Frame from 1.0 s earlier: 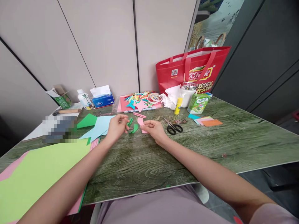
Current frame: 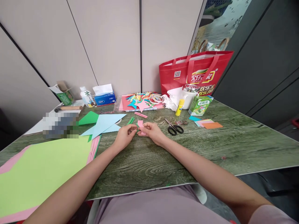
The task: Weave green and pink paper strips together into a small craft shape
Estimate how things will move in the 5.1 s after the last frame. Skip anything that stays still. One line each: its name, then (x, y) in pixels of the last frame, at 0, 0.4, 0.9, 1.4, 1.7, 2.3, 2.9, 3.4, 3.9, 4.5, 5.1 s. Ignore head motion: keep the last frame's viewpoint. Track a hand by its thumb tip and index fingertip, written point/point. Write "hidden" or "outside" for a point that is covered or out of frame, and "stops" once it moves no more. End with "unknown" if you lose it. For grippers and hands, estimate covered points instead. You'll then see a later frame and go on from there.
folded pink paper strip: (141, 128) (141, 127) (142, 125) (142, 125) (143, 125) (143, 124) (141, 125) (137, 130) (135, 128) (137, 128) (140, 128)
left hand: (137, 131)/(140, 129) (139, 132)/(136, 128) (139, 132)/(137, 130) (141, 134)/(139, 131) (141, 133)/(139, 130) (139, 131)/(137, 129) (137, 130)/(135, 129) (139, 129)/(136, 135) (137, 126)/(135, 131) (138, 129)/(137, 128) (137, 127)/(137, 129)

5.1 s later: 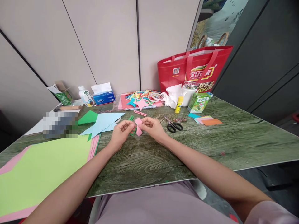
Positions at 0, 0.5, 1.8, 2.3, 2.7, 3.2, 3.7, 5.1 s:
folded pink paper strip: (139, 126) (138, 129) (141, 132) (141, 132) (141, 133) stops
left hand: (136, 125)/(136, 127) (137, 127)/(135, 126) (139, 130)/(138, 129) (138, 130)/(137, 130) (139, 131)/(137, 130) (139, 131)/(138, 131) (140, 131)/(138, 133) (141, 134)/(138, 135)
right hand: (138, 126)/(140, 125) (137, 128)/(137, 129) (138, 129)/(138, 129) (137, 129)/(137, 130) (137, 129)/(137, 130) (138, 129)/(138, 130) (138, 129)/(139, 131) (137, 131)/(139, 133)

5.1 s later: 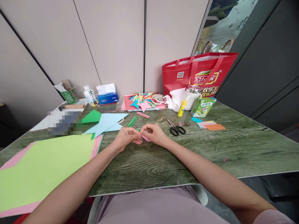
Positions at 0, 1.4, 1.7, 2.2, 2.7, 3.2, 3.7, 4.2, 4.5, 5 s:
folded pink paper strip: (145, 137) (140, 130) (139, 128) (139, 129) (136, 128) (137, 127) stops
left hand: (144, 136)/(141, 137) (142, 129)/(141, 133) (140, 128)/(140, 131) (140, 129)/(140, 131) (139, 128)/(135, 122) (139, 129)/(133, 120) (140, 130)/(138, 127) stops
right hand: (141, 132)/(142, 134) (140, 130)/(140, 130) (141, 131)/(141, 127) (141, 134)/(141, 128) (141, 136)/(139, 133) (139, 134)/(139, 133) (139, 135)/(140, 133) stops

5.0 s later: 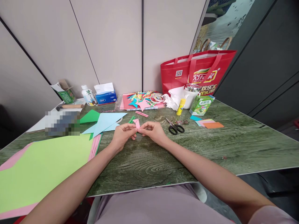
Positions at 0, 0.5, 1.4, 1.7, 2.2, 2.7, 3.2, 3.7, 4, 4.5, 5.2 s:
left hand: (140, 130)/(138, 128) (140, 130)/(138, 128) (141, 130)/(138, 129) (139, 127)/(139, 131) (141, 131)/(139, 134) stops

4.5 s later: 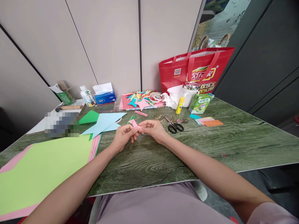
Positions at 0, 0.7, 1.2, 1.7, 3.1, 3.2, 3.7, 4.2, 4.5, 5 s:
folded pink paper strip: (135, 126) (135, 125) (134, 124) (136, 125) (140, 122) stops
right hand: (139, 130)/(139, 126) (139, 130)/(138, 125) (140, 127)/(139, 125) (140, 127)/(141, 124) (140, 129)/(140, 124) (139, 129)/(140, 124) (138, 130)/(141, 128) (142, 132)/(142, 134) (140, 132)/(142, 133) (139, 129)/(140, 130)

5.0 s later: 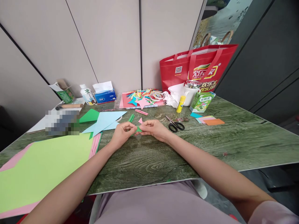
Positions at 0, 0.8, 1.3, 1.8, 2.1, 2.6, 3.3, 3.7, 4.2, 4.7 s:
folded green paper strip: (139, 129) (138, 132) (139, 131) (138, 132) (138, 132) (138, 133) (138, 133) (137, 133) (137, 134) (135, 135)

